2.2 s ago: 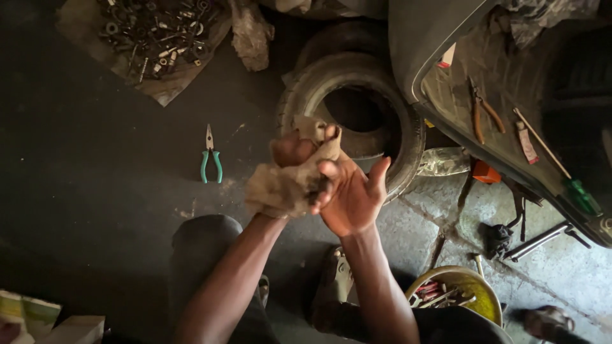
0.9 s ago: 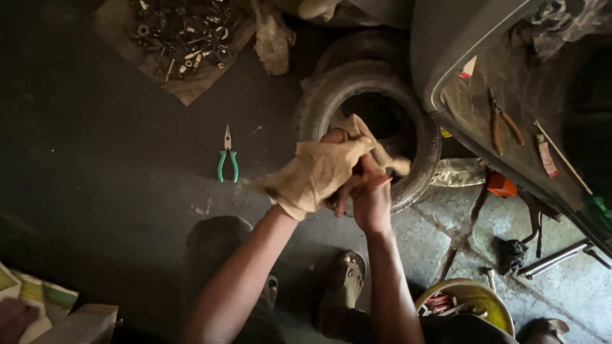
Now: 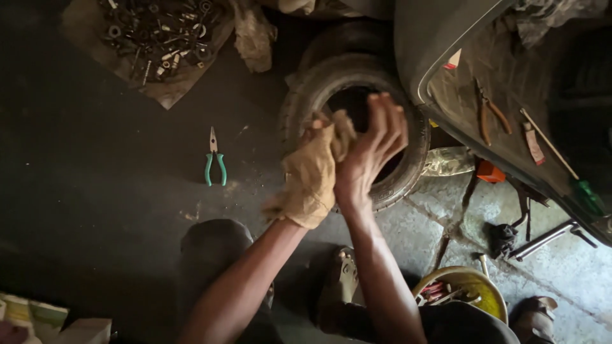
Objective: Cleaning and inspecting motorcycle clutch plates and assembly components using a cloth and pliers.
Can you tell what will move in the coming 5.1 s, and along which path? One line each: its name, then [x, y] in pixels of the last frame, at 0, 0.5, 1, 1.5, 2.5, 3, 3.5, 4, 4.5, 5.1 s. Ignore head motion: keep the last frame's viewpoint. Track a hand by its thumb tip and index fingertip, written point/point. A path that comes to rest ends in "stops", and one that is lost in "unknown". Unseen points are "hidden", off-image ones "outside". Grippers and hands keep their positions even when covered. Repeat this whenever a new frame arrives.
beige cloth rag: [311, 174] [317, 166] [304, 147] [280, 149] [367, 126] [337, 139] [353, 137] [352, 146] [352, 137] [371, 140]
left hand: [311, 144]/[332, 119] [323, 158]/[329, 133] [336, 145]/[314, 115] [368, 161]/[354, 124] [351, 162]/[345, 99] [275, 127]/[315, 83] [255, 112]/[310, 75] [258, 109]/[318, 76] [286, 113]/[344, 96] [304, 130]/[328, 100]
right hand: [333, 117]/[376, 100] [338, 133]/[362, 111] [330, 136]/[361, 113] [334, 153]/[309, 133] [380, 118]/[374, 107] [345, 149]/[338, 124] [392, 154]/[356, 132] [393, 153]/[353, 122] [345, 149]/[345, 127] [401, 126]/[377, 112]

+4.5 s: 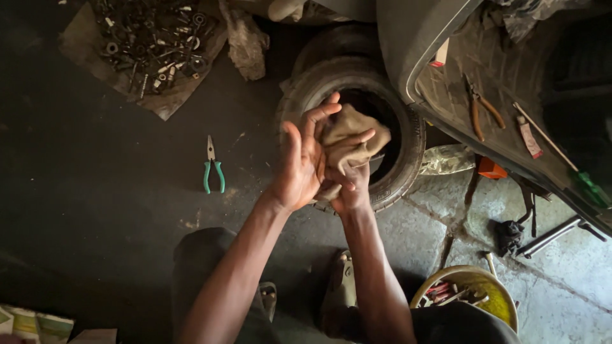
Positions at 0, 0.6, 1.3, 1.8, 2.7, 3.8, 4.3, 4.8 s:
beige cloth rag: [350, 141] [370, 142] [370, 137] [362, 148] [344, 144] [401, 126] [426, 113] [429, 117]
left hand: [281, 123]/[339, 101] [300, 138]/[324, 106] [285, 128]/[319, 89] [312, 132]/[355, 111] [368, 151]/[376, 142] [361, 166]/[351, 129] [360, 129]/[356, 121] [334, 148]/[325, 140]
right hand: [344, 153]/[343, 132] [400, 127]/[375, 115] [400, 138]/[373, 119] [383, 146]/[374, 127] [352, 144]/[344, 141] [414, 132]/[418, 126] [426, 127]/[429, 127] [418, 134]/[424, 133]

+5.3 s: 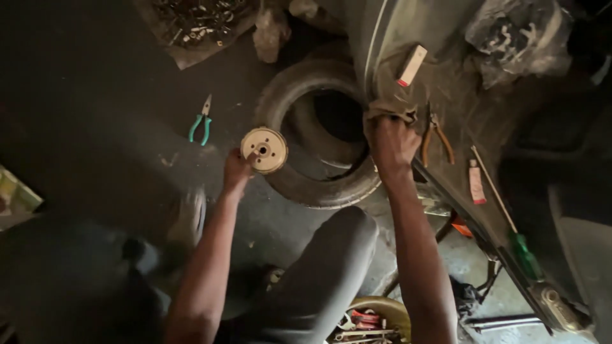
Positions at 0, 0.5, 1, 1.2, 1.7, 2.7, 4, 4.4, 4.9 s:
beige cloth rag: [390, 110] [315, 153] [332, 141] [316, 107] [339, 116] [324, 126] [332, 121] [327, 128] [323, 143]
round metal clutch plate assembly: [264, 150] [277, 138] [294, 155] [281, 153] [288, 132] [265, 111] [291, 138] [282, 121] [246, 94]
left hand: [258, 152]/[251, 153] [275, 143]/[268, 131] [288, 161]/[280, 136] [278, 157]/[266, 137] [276, 130]/[253, 94] [252, 109]/[249, 85] [281, 151]/[261, 110] [273, 126]/[251, 97] [220, 82]/[209, 65]
right hand: [376, 126]/[382, 125] [333, 142]/[332, 139] [299, 152]/[316, 143] [318, 113]/[316, 104] [334, 123]/[321, 111] [326, 152]/[332, 126] [339, 121]/[323, 116] [329, 127]/[317, 101] [312, 138]/[313, 138]

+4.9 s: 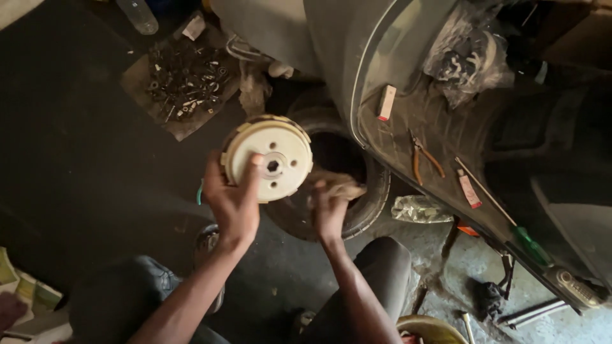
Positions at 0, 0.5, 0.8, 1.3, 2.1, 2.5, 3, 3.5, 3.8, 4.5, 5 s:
beige cloth rag: [335, 188] [310, 204] hidden hidden hidden hidden [309, 243] stops
round metal clutch plate assembly: [269, 161] [266, 151] [297, 170] [320, 183] [303, 182] [296, 182] [293, 186] [289, 191] [301, 199] [294, 212] [320, 186]
left hand: [258, 158]/[243, 145] [242, 144]/[246, 137] [262, 161]/[285, 151] [294, 166]/[315, 160] [280, 162]/[302, 150] [271, 166]/[296, 154] [265, 169]/[281, 149] [264, 178]/[271, 154] [264, 189]/[275, 160] [252, 210]/[272, 190] [304, 179]/[298, 146]
right hand: [325, 186]/[323, 185] [300, 223]/[310, 208] [317, 223]/[343, 153] [298, 241]/[333, 158] [294, 245]/[305, 172] [287, 238]/[302, 175] [297, 228]/[307, 199] [283, 244]/[323, 175] [305, 225]/[329, 184] [307, 243]/[325, 206] [358, 166]/[338, 154]

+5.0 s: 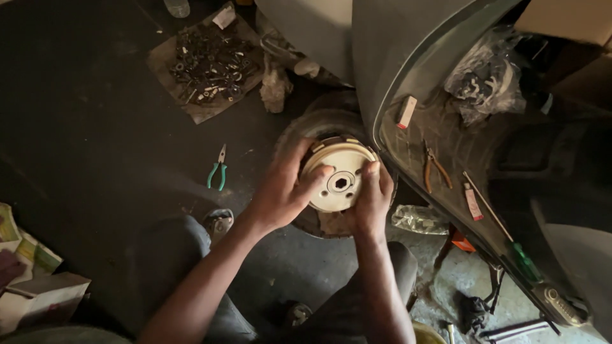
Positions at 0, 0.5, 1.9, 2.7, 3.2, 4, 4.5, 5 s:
round metal clutch plate assembly: [339, 177] [336, 173] [341, 183] [339, 185] [338, 187] [351, 195] [337, 223] [335, 229]
left hand: [330, 166]/[325, 134] [321, 153]/[321, 152] [322, 157]/[325, 162] [328, 157]/[328, 166] [329, 162]/[327, 168] [357, 211]/[339, 182] [335, 190]/[341, 185] [335, 202]/[341, 186]
right hand: [377, 163]/[356, 151] [383, 192]/[386, 166] [389, 184]/[371, 164] [379, 173]/[357, 163] [375, 178]/[355, 168] [401, 207]/[371, 180] [368, 232]/[361, 198] [364, 249]/[357, 211]

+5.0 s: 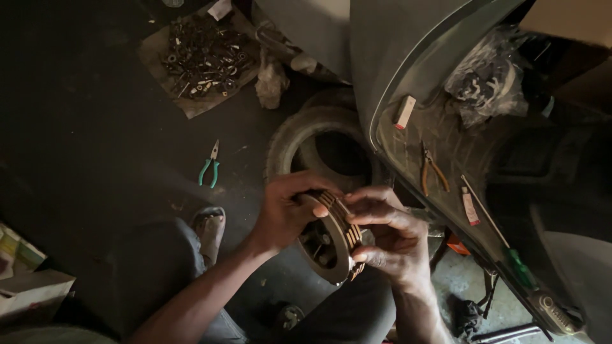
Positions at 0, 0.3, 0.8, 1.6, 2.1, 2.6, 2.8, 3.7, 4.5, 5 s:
round metal clutch plate assembly: [330, 237] [330, 236] [326, 227] [317, 203] [317, 199] [314, 191] [315, 191] [333, 184] [310, 205] [318, 212]
left hand: [331, 210]/[336, 193] [335, 215]/[337, 193] [331, 198]/[333, 187] [301, 154]/[326, 164] [294, 148]/[318, 166] [283, 144]/[314, 164] [280, 146]/[311, 158] [286, 153]/[298, 144] [284, 158]/[306, 170] [304, 154]/[317, 178]
right hand: [359, 259]/[353, 220] [354, 260]/[350, 229] [352, 247]/[346, 221] [331, 240]/[334, 209] [341, 226]/[338, 197] [315, 238]/[324, 210] [320, 231]/[327, 212] [344, 197]/[356, 184] [336, 234]/[328, 188] [339, 222]/[334, 204]

